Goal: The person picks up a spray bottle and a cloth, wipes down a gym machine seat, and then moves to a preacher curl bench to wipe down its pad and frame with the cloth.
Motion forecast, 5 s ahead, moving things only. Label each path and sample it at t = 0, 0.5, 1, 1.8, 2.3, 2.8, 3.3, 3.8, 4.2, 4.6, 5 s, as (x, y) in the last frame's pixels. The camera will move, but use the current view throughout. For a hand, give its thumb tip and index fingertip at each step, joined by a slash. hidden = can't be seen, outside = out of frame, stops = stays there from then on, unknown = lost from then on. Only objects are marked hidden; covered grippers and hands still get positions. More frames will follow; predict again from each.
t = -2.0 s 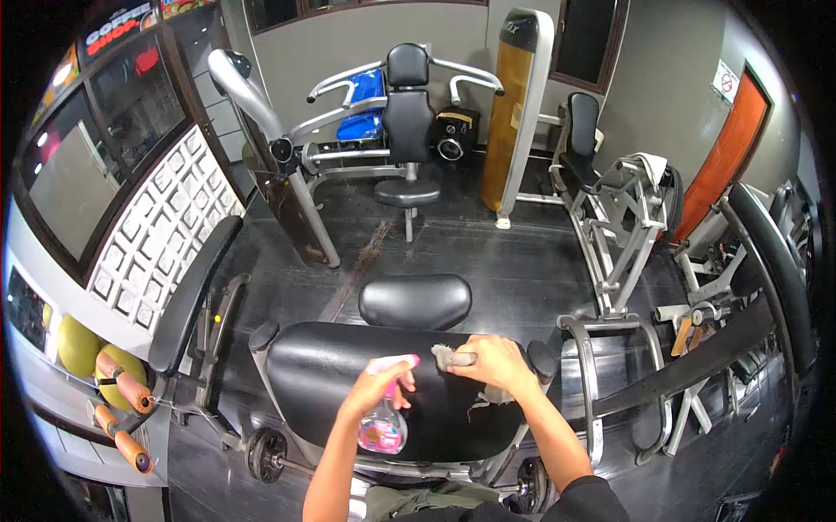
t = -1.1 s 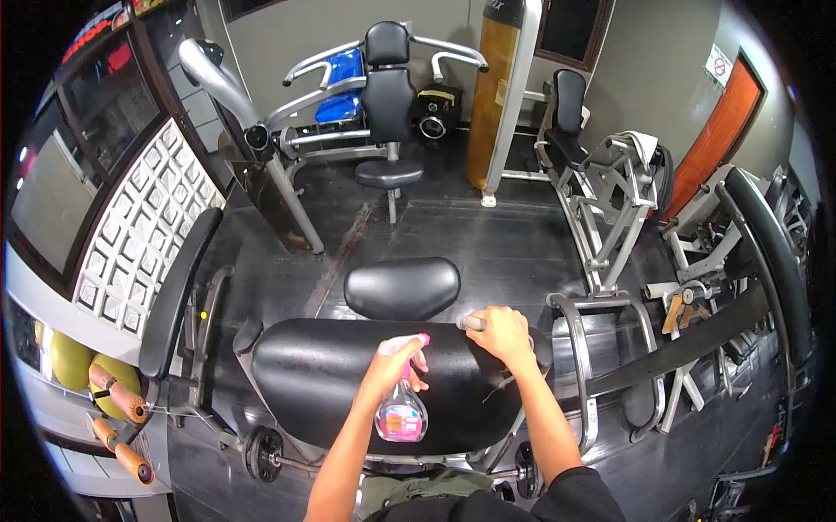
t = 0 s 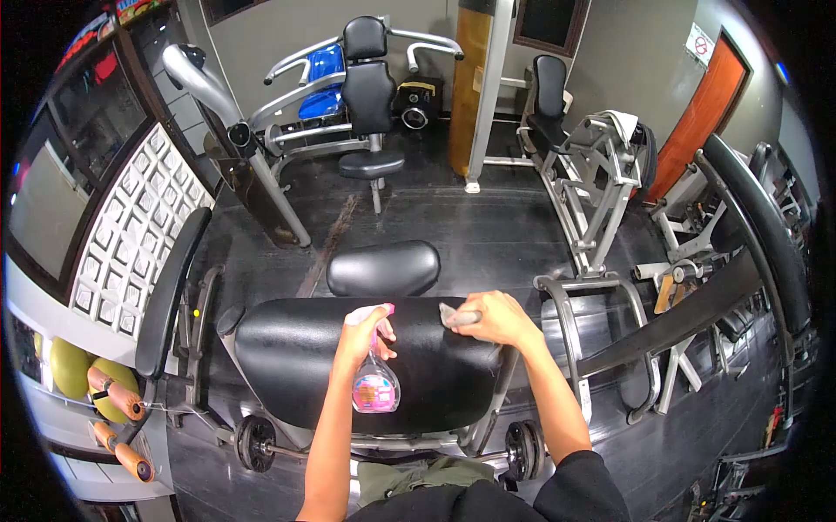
clear spray bottle with pink nozzle: (375, 371) (389, 381) (411, 377) (408, 387) (408, 389) (408, 389) (409, 389) (365, 402) (339, 389) stops
grey cleaning cloth: (460, 317) (472, 297) (485, 296) (495, 326) (489, 377) (479, 361) (474, 331) (495, 341) (436, 364) (470, 335) (436, 367)
left hand: (386, 308)/(393, 314) (409, 320)/(413, 328) (439, 317)/(442, 330) (441, 335)/(443, 345) (438, 341)/(440, 351) (432, 340)/(435, 352) (432, 341)/(436, 348) (377, 350)/(387, 358) (362, 340)/(366, 355) (365, 343)/(373, 353) (365, 342)/(373, 355)
right hand: (460, 329)/(457, 318) (470, 303)/(473, 294) (481, 300)/(483, 293) (489, 327)/(493, 320) (483, 385)/(487, 372) (474, 371)/(475, 358) (472, 335)/(475, 324) (487, 345)/(494, 333) (430, 366)/(438, 356) (464, 337)/(473, 328) (428, 373)/(436, 360)

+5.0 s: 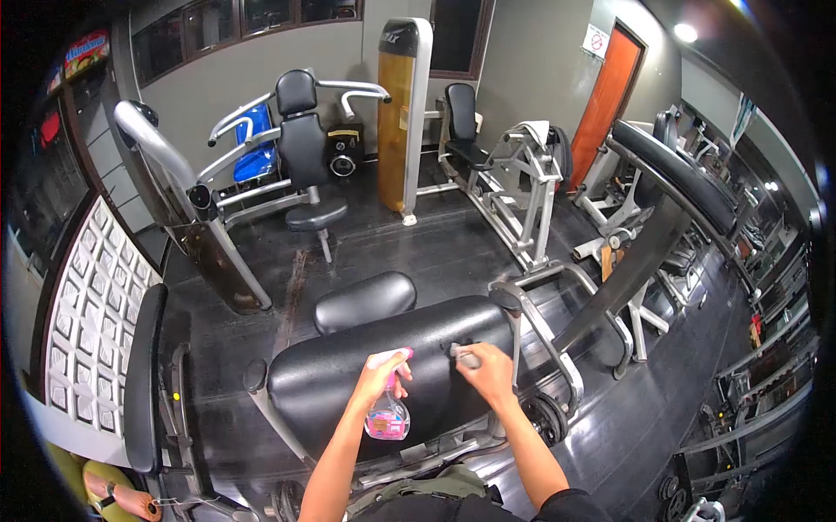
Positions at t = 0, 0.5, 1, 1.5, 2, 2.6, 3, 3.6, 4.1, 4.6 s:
clear spray bottle with pink nozzle: (387, 403) (390, 403) (389, 404) (368, 417) (313, 426) (307, 426) (309, 427) (289, 429) (278, 426) (274, 428)
grey cleaning cloth: (465, 356) (427, 374) (418, 374) (415, 356) (418, 351) (414, 354) (370, 391) (338, 404) (312, 398) (308, 381)
left hand: (405, 352)/(411, 363) (404, 350)/(411, 364) (399, 352)/(408, 360) (350, 369)/(363, 385) (315, 378)/(323, 394) (319, 380)/(331, 389) (317, 380)/(332, 386) (285, 381)/(301, 388) (276, 385)/(290, 394) (273, 399)/(286, 404)
right hand: (460, 363)/(463, 350) (421, 378)/(423, 365) (416, 373)/(416, 359) (412, 366)/(410, 351) (415, 354)/(416, 344) (407, 359)/(412, 346) (367, 398)/(367, 383) (335, 413)/(333, 397) (308, 405)/(306, 390) (303, 388)/(305, 373)

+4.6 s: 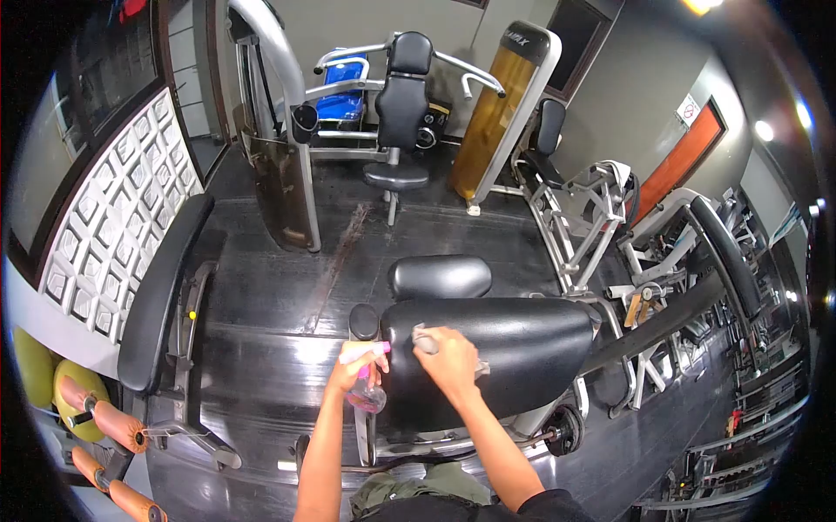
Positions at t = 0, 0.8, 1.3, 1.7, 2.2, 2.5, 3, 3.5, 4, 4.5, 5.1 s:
clear spray bottle with pink nozzle: (366, 384) (362, 384) (363, 383) (363, 384) (365, 383) (368, 383) (382, 398) (400, 402) stops
grey cleaning cloth: (426, 341) (401, 379) (404, 350) (409, 390) (416, 408) (447, 360) (443, 394) (436, 394) (466, 366) (480, 380) (460, 401)
left hand: (377, 352)/(386, 359) (371, 354)/(379, 368) (367, 352)/(378, 363) (368, 352)/(377, 365) (369, 349)/(378, 363) (371, 350)/(378, 364) (398, 364)/(407, 367) (416, 368)/(422, 375) (413, 368)/(420, 375) (413, 367)/(419, 370) (413, 367)/(420, 367)
right hand: (418, 347)/(425, 332) (398, 383)/(392, 371) (401, 358)/(398, 344) (414, 395)/(402, 381) (419, 412)/(410, 402) (443, 364)/(446, 352) (440, 399)/(440, 390) (435, 402)/(436, 385) (461, 369)/(465, 351) (476, 380)/(478, 371) (459, 404)/(458, 394)

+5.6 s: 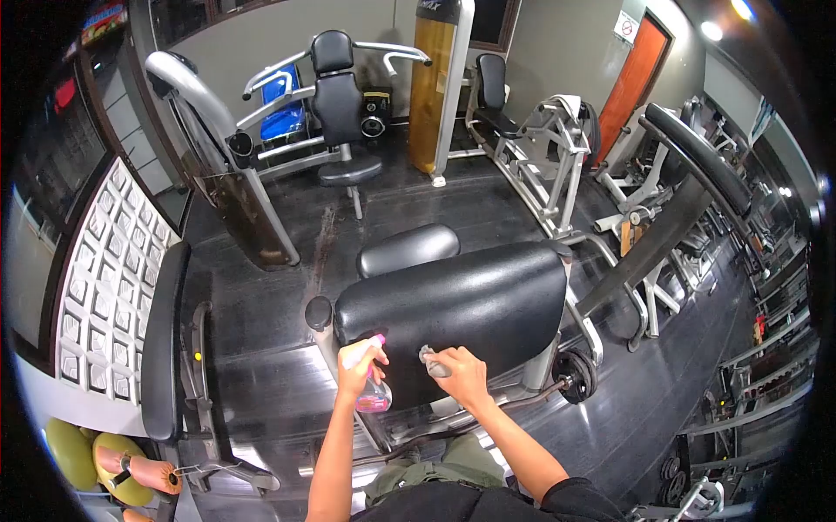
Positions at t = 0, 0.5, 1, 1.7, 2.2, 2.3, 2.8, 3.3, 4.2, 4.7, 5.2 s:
clear spray bottle with pink nozzle: (372, 382) (374, 382) (406, 373) (408, 371) (411, 372) (413, 371) (447, 355) (457, 346) (458, 347) (481, 346) (515, 334)
grey cleaning cloth: (434, 363) (451, 335) (484, 312) (476, 323) (504, 306) (485, 317) (514, 309) (529, 311) (513, 324) (531, 304) (548, 294)
left hand: (376, 346)/(384, 348) (381, 341)/(387, 349) (424, 330)/(428, 340) (423, 327)/(426, 341) (424, 328)/(428, 333) (425, 327)/(429, 334) (465, 310)/(465, 327) (479, 302)/(478, 318) (478, 301)/(477, 316) (497, 300)/(496, 310) (527, 290)/(525, 302)
right hand: (434, 368)/(429, 359) (449, 344)/(448, 331) (480, 317)/(484, 304) (473, 335)/(475, 317) (499, 314)/(504, 302) (483, 330)/(485, 317) (509, 318)/(513, 305) (525, 317)/(529, 307) (510, 338)/(512, 319) (529, 314)/(530, 297) (548, 303)/(549, 287)

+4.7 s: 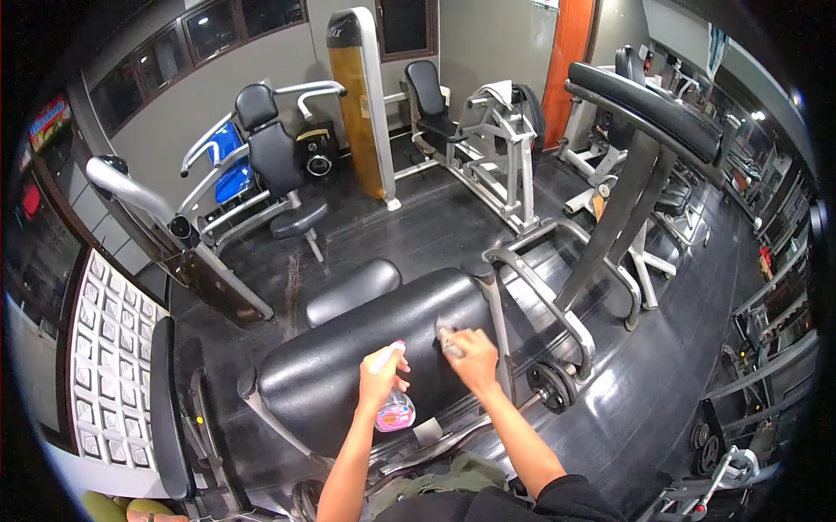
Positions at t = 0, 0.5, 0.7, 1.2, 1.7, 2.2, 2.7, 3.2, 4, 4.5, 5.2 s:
clear spray bottle with pink nozzle: (393, 395) (433, 376) (432, 373) (432, 373) (433, 374) (432, 373) (432, 375) (436, 381) (432, 399) stops
grey cleaning cloth: (449, 339) (471, 323) (469, 355) (485, 337) (485, 309) (496, 314) (497, 354) (490, 357) (484, 371) (503, 355) (487, 356)
left hand: (400, 347)/(407, 355) (438, 328)/(443, 338) (439, 327)/(443, 343) (437, 331)/(441, 341) (437, 330)/(441, 344) (439, 328)/(443, 345) (437, 331)/(439, 334) (448, 342)/(447, 354) (446, 369)/(445, 378) stops
right hand: (450, 350)/(446, 333) (474, 333)/(469, 317) (477, 362)/(464, 349) (488, 347)/(484, 329) (482, 314)/(484, 303) (489, 311)/(492, 306) (491, 358)/(494, 350) (488, 369)/(487, 355) (488, 381)/(483, 370) (497, 353)/(499, 346) (489, 369)/(484, 353)

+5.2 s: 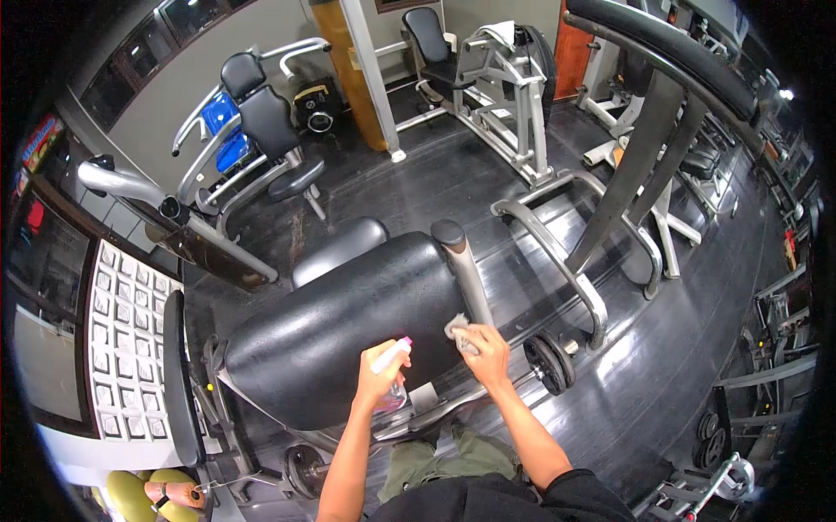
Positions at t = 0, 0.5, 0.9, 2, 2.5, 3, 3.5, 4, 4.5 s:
clear spray bottle with pink nozzle: (391, 382) (388, 384) (371, 397) (316, 422) (312, 420) (307, 420) (305, 420) (288, 427) (277, 419)
grey cleaning cloth: (461, 334) (442, 353) (427, 344) (417, 352) (411, 360) (382, 378) (360, 391) (341, 401) (332, 404)
left hand: (406, 352)/(408, 357) (404, 354)/(406, 359) (378, 363)/(383, 372) (324, 389)/(329, 397) (321, 391)/(329, 396) (317, 390)/(327, 397) (316, 390)/(327, 398) (286, 397)/(297, 397) (270, 390)/(281, 391)
right hand: (465, 348)/(457, 331) (453, 363)/(437, 353) (430, 357)/(421, 340) (413, 358)/(418, 349) (402, 362)/(408, 356) (380, 384)/(380, 376) (363, 398)/(356, 390) (346, 408)/(339, 401) (338, 409)/(326, 402)

